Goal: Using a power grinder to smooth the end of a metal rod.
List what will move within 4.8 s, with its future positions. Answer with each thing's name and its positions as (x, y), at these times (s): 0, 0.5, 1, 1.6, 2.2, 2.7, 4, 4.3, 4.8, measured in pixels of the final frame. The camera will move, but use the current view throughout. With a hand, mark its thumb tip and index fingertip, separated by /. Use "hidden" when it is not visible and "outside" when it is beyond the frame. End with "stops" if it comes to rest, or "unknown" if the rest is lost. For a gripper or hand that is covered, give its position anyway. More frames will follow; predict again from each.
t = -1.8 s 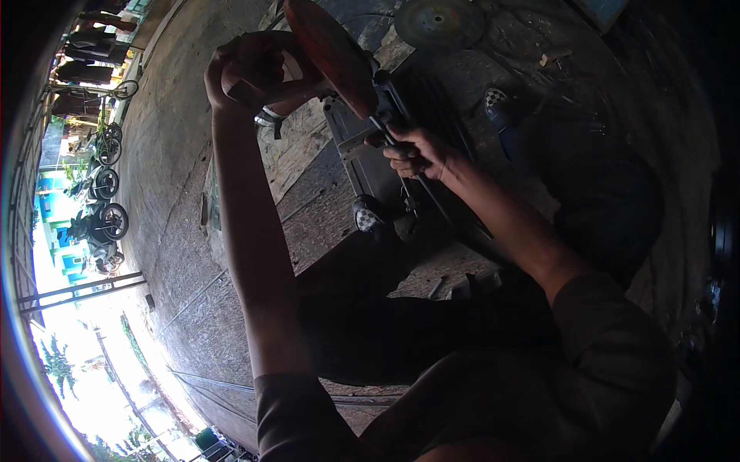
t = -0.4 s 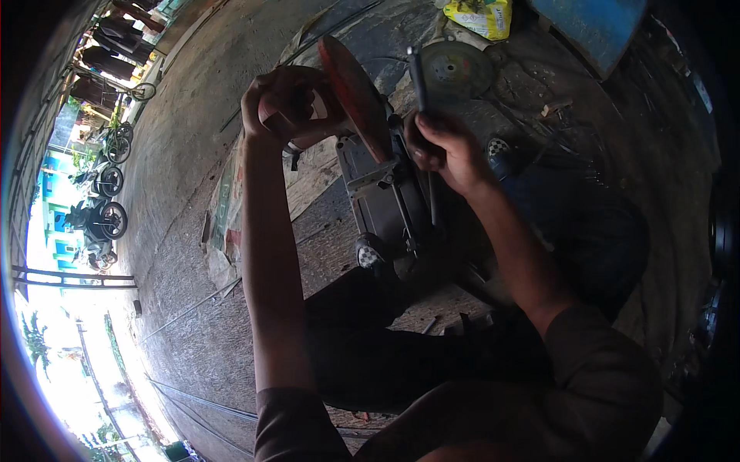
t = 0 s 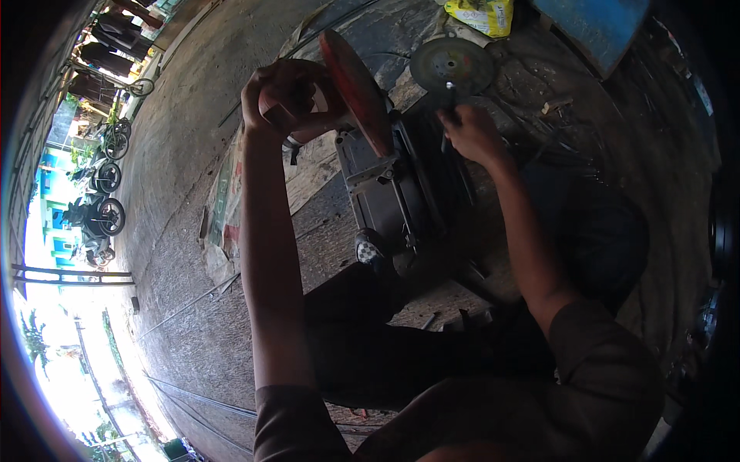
metal rod: (449, 115) (452, 125) (433, 99) (430, 143) (433, 151) (436, 159) (424, 207) stops
left hand: (270, 65)/(306, 65) (266, 66)/(302, 65) (267, 66)/(304, 65) (266, 65)/(303, 66) (267, 66)/(299, 68) (268, 65)/(298, 70) (265, 67)/(292, 70) (268, 66)/(302, 67) (261, 68)/(299, 67)
right hand: (440, 113)/(450, 124) (447, 101)/(438, 105) (428, 116)/(435, 125) (424, 121)/(420, 137) (427, 124)/(420, 143) (429, 124)/(428, 147) (407, 158)/(405, 177) (405, 158)/(405, 175) (399, 156)/(400, 178)

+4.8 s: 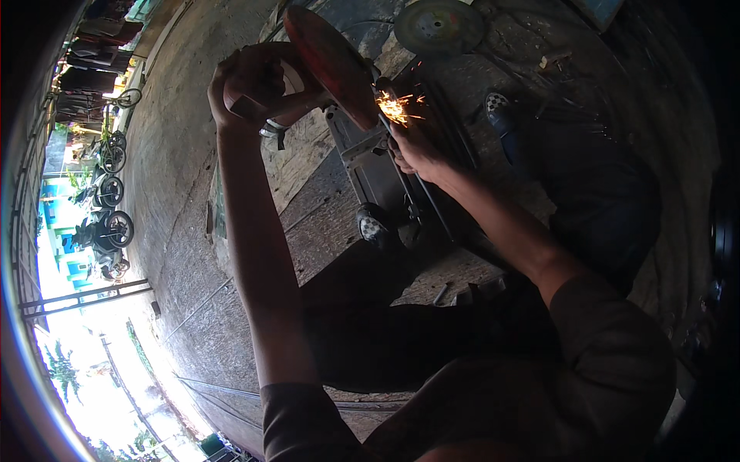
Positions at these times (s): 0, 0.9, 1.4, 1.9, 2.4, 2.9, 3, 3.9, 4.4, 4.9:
left hand: (229, 57)/(269, 48) (260, 58)/(275, 52) (236, 55)/(274, 50) (244, 56)/(273, 50) (267, 59)/(277, 51) (276, 61)/(275, 50) (273, 61)/(275, 50) (272, 58)/(275, 51) (252, 58)/(274, 49) (248, 55)/(276, 48)
right hand: (393, 124)/(396, 147) (402, 138)/(403, 127) (404, 141)/(401, 124) (398, 131)/(401, 131) (400, 125)/(388, 143) (394, 132)/(398, 140) (394, 134)/(399, 138) (409, 145)/(400, 119) (408, 149)/(398, 122) (400, 144)/(400, 128)

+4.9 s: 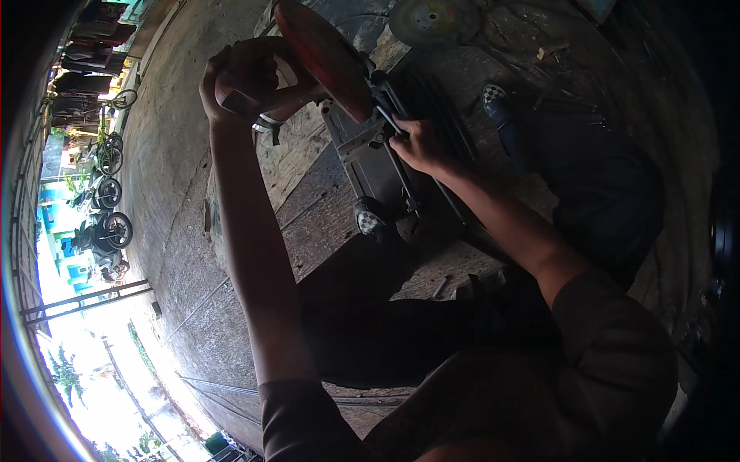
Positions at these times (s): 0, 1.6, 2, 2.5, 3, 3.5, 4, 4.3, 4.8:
metal rod: (423, 164) (413, 156) (425, 92) (416, 95) (422, 159) (422, 166) stops
left hand: (237, 55)/(265, 47) (244, 57)/(264, 50) (223, 57)/(257, 48) (232, 60)/(247, 58) (229, 55)/(258, 52) (225, 54)/(261, 48) (230, 54)/(264, 49) (238, 54)/(264, 48) (257, 59)/(264, 49)
right hand: (393, 138)/(393, 122) (401, 145)/(399, 154) (423, 53)/(417, 77) (408, 57)/(400, 85) (399, 129)/(403, 123) (394, 132)/(396, 130) (394, 128)/(396, 125) (391, 127)/(392, 127) (389, 128)/(391, 140)

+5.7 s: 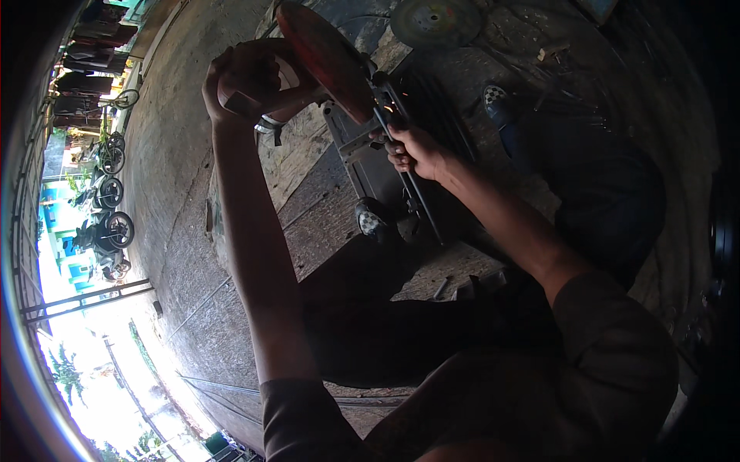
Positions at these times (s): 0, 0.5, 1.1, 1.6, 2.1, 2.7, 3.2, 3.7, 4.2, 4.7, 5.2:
metal rod: (409, 173) (414, 176) (414, 175) (422, 163) (425, 162) (428, 158) (427, 160) (424, 163) (422, 165) (421, 167) (453, 127)
left hand: (255, 57)/(268, 48) (241, 55)/(267, 48) (242, 55)/(268, 47) (226, 54)/(266, 45) (252, 56)/(267, 46) (222, 55)/(263, 44) (236, 55)/(265, 47) (227, 54)/(266, 46) (222, 54)/(263, 43) (251, 54)/(267, 46) (240, 49)/(275, 42)
right hand: (391, 125)/(374, 139) (392, 126)/(375, 139) (395, 128)/(369, 138) (395, 132)/(395, 120) (406, 139)/(397, 116) (408, 139)/(397, 115) (405, 142)/(396, 118) (398, 140)/(395, 121) (392, 143)/(395, 123) (389, 142)/(396, 123) (418, 97)/(426, 94)

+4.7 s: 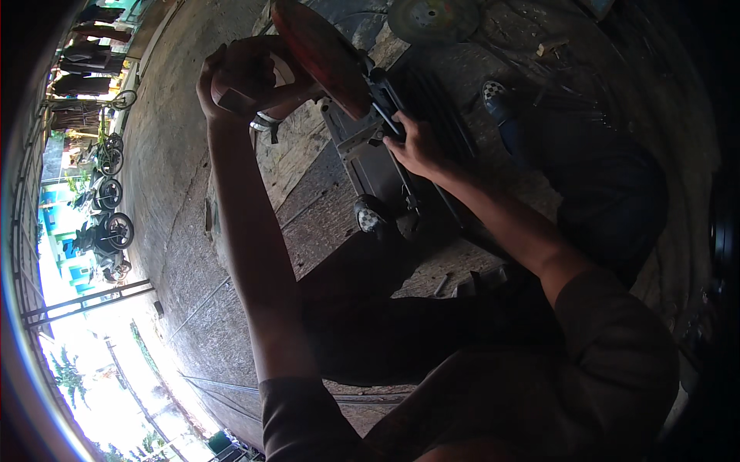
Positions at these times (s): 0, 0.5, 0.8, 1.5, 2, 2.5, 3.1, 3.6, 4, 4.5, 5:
metal rod: (420, 163) (451, 122) (410, 94) (396, 112) (398, 124) (430, 106) (425, 42) (398, 24) (446, 1) (426, 28) (419, 32)
left hand: (246, 51)/(262, 43) (234, 46)/(270, 39) (215, 57)/(258, 46) (219, 53)/(259, 37) (219, 56)/(258, 44) (218, 53)/(259, 42) (219, 51)/(242, 43) (218, 62)/(230, 55) (174, 62)/(188, 52) (115, 41)/outside (133, 37)/outside
right hand: (387, 138)/(393, 119) (415, 93)/(423, 89) (385, 72)/(389, 77) (376, 88)/(353, 87) (392, 69)/(355, 84) (442, 36)/(420, 38) (485, 19)/(466, 12) (458, 15)/(397, 28) outside (480, 22)/(408, 8) (470, 28)/(418, 15)

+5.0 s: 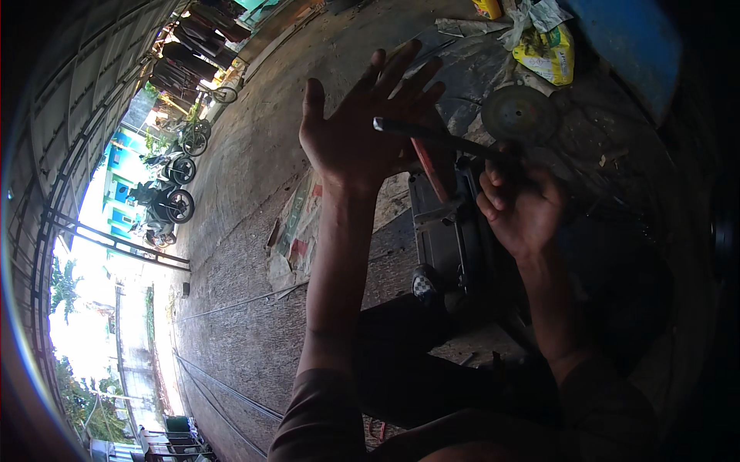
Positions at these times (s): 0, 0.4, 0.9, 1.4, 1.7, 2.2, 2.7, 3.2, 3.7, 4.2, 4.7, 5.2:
metal rod: (499, 157) (500, 148) (503, 140) (495, 145) (496, 152) (496, 157) (491, 157) (481, 153) (503, 157) (451, 122) (462, 129) (461, 135)
left hand: (312, 81)/(389, 45) (364, 80)/(423, 72) (483, 165)/(501, 160) (493, 142)/(505, 136) (499, 145)/(509, 136) (497, 160)/(514, 130) (492, 144)/(507, 126) (474, 147)/(492, 114) (465, 126)/(481, 152) (400, 102)/(397, 134) (383, 91)/(402, 130) (381, 100)/(423, 109)
right hand: (531, 158)/(501, 145) (534, 151)/(506, 141) (533, 147)/(503, 136) (526, 153)/(498, 149) (527, 159)/(504, 149) (524, 153)/(500, 147) (516, 158)/(495, 154) (511, 151)/(483, 162) (506, 149)/(494, 159) (561, 136)/(517, 119) (572, 131)/(499, 120) (569, 133)/(494, 120)

